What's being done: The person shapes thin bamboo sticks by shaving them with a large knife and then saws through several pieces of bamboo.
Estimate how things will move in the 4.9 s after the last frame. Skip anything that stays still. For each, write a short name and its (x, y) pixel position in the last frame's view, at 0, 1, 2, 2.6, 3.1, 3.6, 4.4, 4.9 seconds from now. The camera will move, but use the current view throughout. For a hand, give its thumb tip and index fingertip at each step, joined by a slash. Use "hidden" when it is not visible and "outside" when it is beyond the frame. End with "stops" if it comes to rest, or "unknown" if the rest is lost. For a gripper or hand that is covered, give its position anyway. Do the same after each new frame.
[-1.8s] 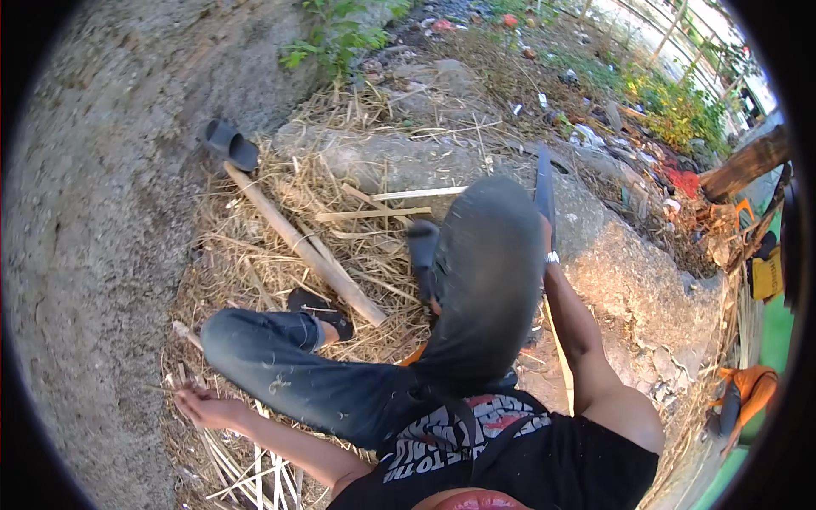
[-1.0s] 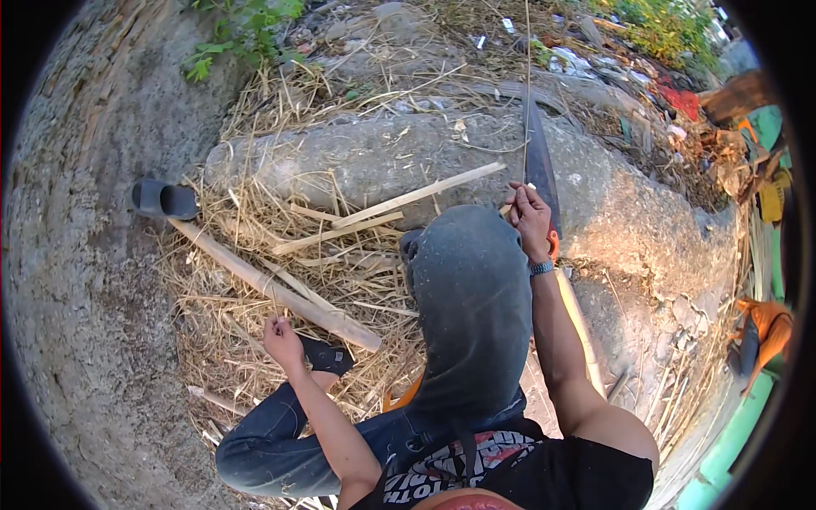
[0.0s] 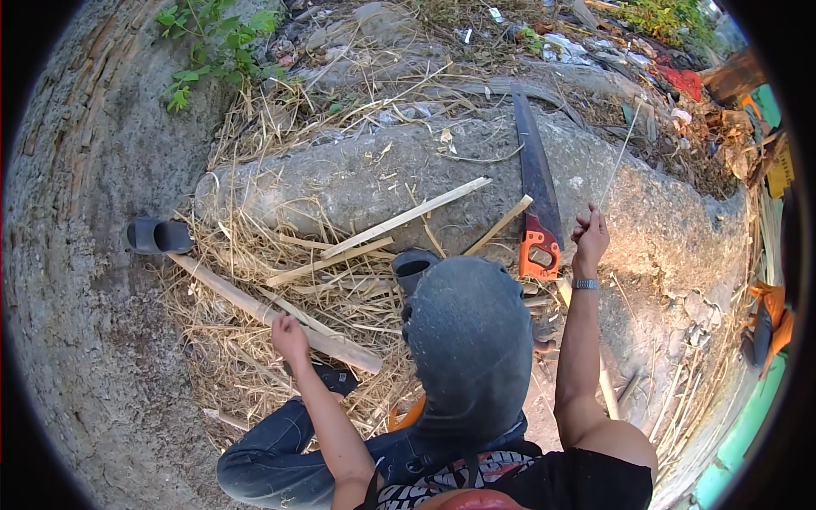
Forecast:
short thin bamboo stick: hidden hidden hidden hidden hidden hidden (251, 238) (221, 250)
long curved bamboo strip: (402, 96) (402, 96) (402, 96) (402, 96) (394, 109) (386, 37) (178, 281) hidden
left hand: (290, 315)/(286, 308) (417, 128)/(410, 121) (418, 144)/(416, 137) (418, 142)/(412, 138) (424, 136)/(413, 131) (429, 125)/(421, 119) (203, 299)/(205, 296) (268, 356)/(266, 350)
right hand: (597, 208)/(590, 200) (553, 166)/(565, 165) (515, 41)/(517, 38) (513, 32)/(516, 32) (431, 91)/(430, 89) (457, 17)/(455, 16) (247, 218)/(254, 213) (232, 261)/(231, 255)

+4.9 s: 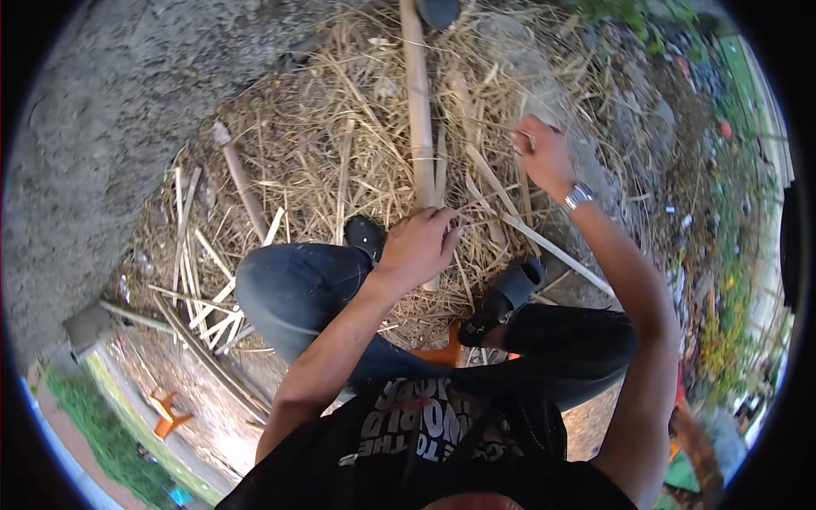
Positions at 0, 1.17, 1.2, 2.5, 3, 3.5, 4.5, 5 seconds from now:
short thin bamboo stick: (522, 112) hidden hidden hidden hidden (560, 328) hidden hidden
left hand: (455, 228)/(450, 215) (229, 444)/(243, 425) (224, 443)/(240, 424) (364, 339)/(349, 311) (347, 342)/(336, 320) (372, 399)/(390, 376) (415, 374)/(421, 362) (419, 250)/(418, 239)
right hand: (516, 131)/(521, 126) outside (535, 489)/(522, 491) (588, 220)/(594, 219) (689, 361)/(682, 368) (549, 342)/(546, 346) (566, 385)/(560, 392) (550, 375)/(547, 377)

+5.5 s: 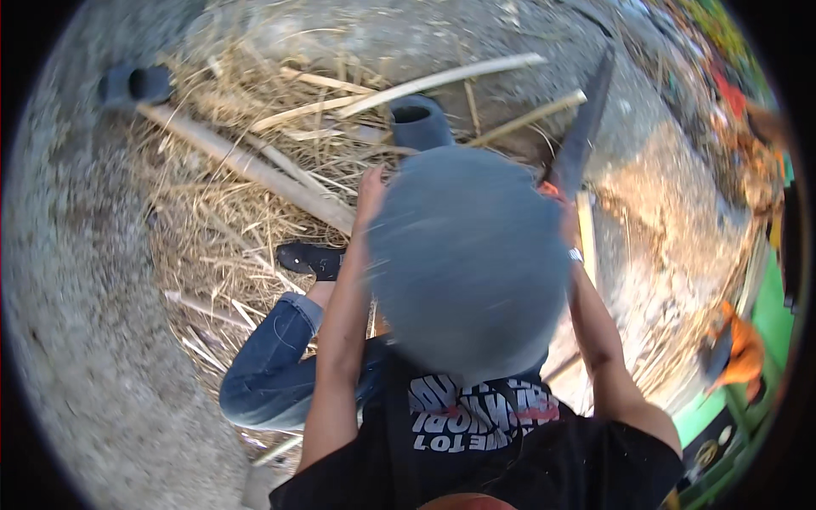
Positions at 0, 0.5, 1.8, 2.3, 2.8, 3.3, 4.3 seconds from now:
long pointed bamboo stick: hidden (471, 235) hidden (191, 284) (230, 261) (301, 268) (280, 261)
short thin bamboo stick: hidden hidden hidden (286, 241) (312, 193) (274, 147) (247, 231)
left hand: (403, 174)/(391, 164) (358, 252)/(351, 244) (191, 235)/(194, 203) (167, 292)/(172, 233) (235, 259)/(236, 232) (312, 253)/(316, 221) (253, 233)/(268, 208)
right hand: (549, 206)/(554, 203) (501, 243)/(505, 235) unknown

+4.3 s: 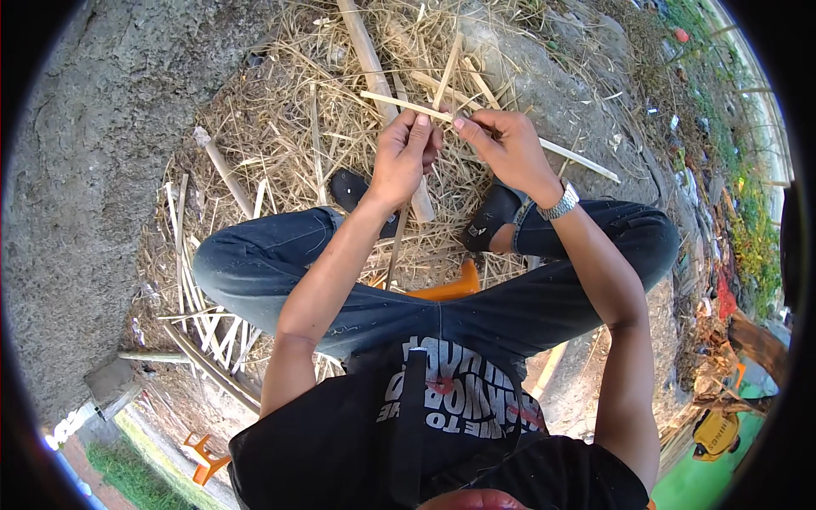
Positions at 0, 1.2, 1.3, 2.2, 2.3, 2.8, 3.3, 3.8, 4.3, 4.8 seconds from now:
long pointed bamboo stick: (425, 147) (329, 44) (310, 42) (464, 70) (470, 62) (346, 23) (453, 67) (492, 63) (415, 41) (418, 38)
short thin bamboo stick: (418, 108) outside outside (483, 38) (486, 38) (541, 74) hidden hidden hidden hidden
left hand: (424, 112)/(444, 110) outside outside (502, 52)/(487, 74) (503, 51)/(486, 72) (405, 14)/outside (463, 81)/(505, 62) (319, 78)/(314, 82) (221, 62)/(231, 46) (290, 44)/(307, 43)
right hand: (458, 122)/(467, 132) (494, 89)/(489, 100) (495, 89)/(493, 103) (534, 91)/(533, 79) (541, 88)/(537, 79) (553, 85)/(572, 60) (555, 95)/(556, 70) (615, 83)/(595, 68) stops

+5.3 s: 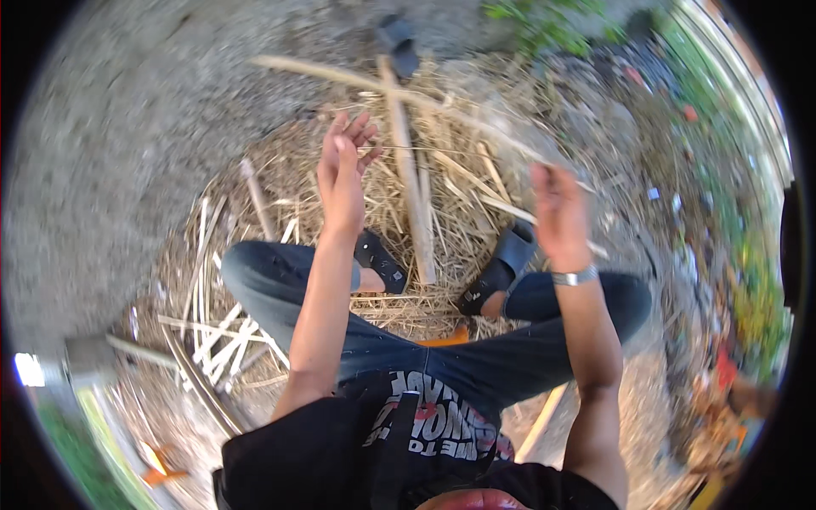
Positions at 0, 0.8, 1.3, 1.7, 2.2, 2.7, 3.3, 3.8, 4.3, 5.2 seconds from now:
large steel knife: hidden (521, 314) (543, 339) (564, 365) (415, 235) (406, 223) (412, 195) (431, 135) (400, 180) (369, 205)
long pointed bamboo stick: (433, 106) (315, 156) (410, 229) (408, 236) (433, 253) (427, 256) (417, 253) (391, 238) (399, 246) (391, 243)
left hand: (331, 131)/(336, 113) (315, 178)/(329, 159) (393, 236)/(415, 245) (392, 246)/(416, 258) (415, 278)/(435, 277) (411, 285)/(430, 274) (400, 291)/(416, 283) (365, 281)/(393, 283) (373, 280)/(402, 285) (359, 290)/(391, 299)
right hand: (553, 169)/(545, 166) (515, 331)/(526, 327) (509, 350)/(507, 358) (576, 360)/(561, 375) (486, 292)/(522, 284) (469, 275)/(509, 263) (488, 228)/(526, 229) (504, 224)/(537, 241) (466, 245)/(509, 239) (460, 241)/(506, 230)

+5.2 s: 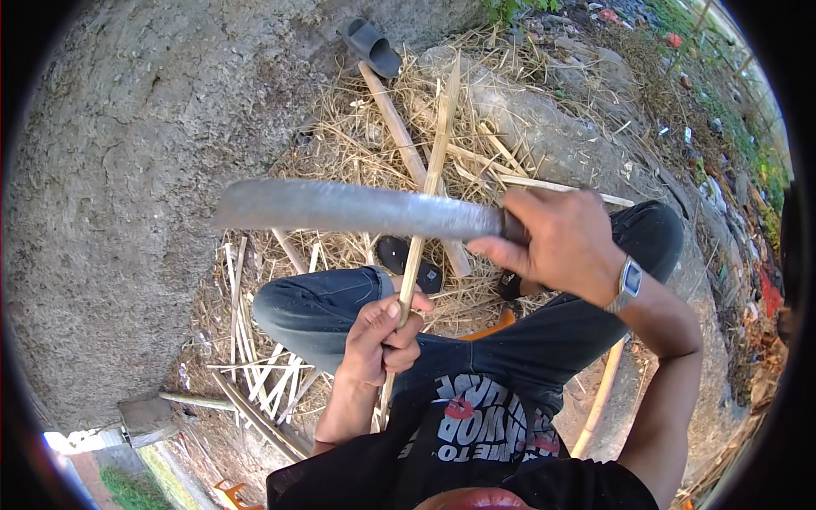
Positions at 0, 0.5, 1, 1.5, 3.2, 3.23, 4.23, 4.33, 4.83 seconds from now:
large steel knife: (385, 212) (405, 151) (462, 55) (391, 155) (404, 150) (414, 152) (415, 91) (369, 172) (395, 97)
long pointed bamboo stick: (417, 245) (427, 248) (429, 248) (428, 249) (424, 261) (425, 261) (427, 241) (431, 241) (435, 238)
left hand: (393, 299)/(428, 302) (400, 300)/(435, 303) (397, 310)/(428, 316) (396, 308)/(433, 316) (395, 314)/(427, 323) (397, 312)/(430, 320) (394, 306)/(430, 310) (397, 304)/(434, 310) (401, 303)/(434, 302)
right hand: (486, 230)/(532, 208) (493, 208)/(535, 197) (514, 157)/(557, 158) (486, 226)/(530, 206) (510, 198)/(528, 228) (510, 194)/(529, 223) (488, 193)/(501, 217) (469, 236)/(484, 241) (478, 199)/(493, 224)

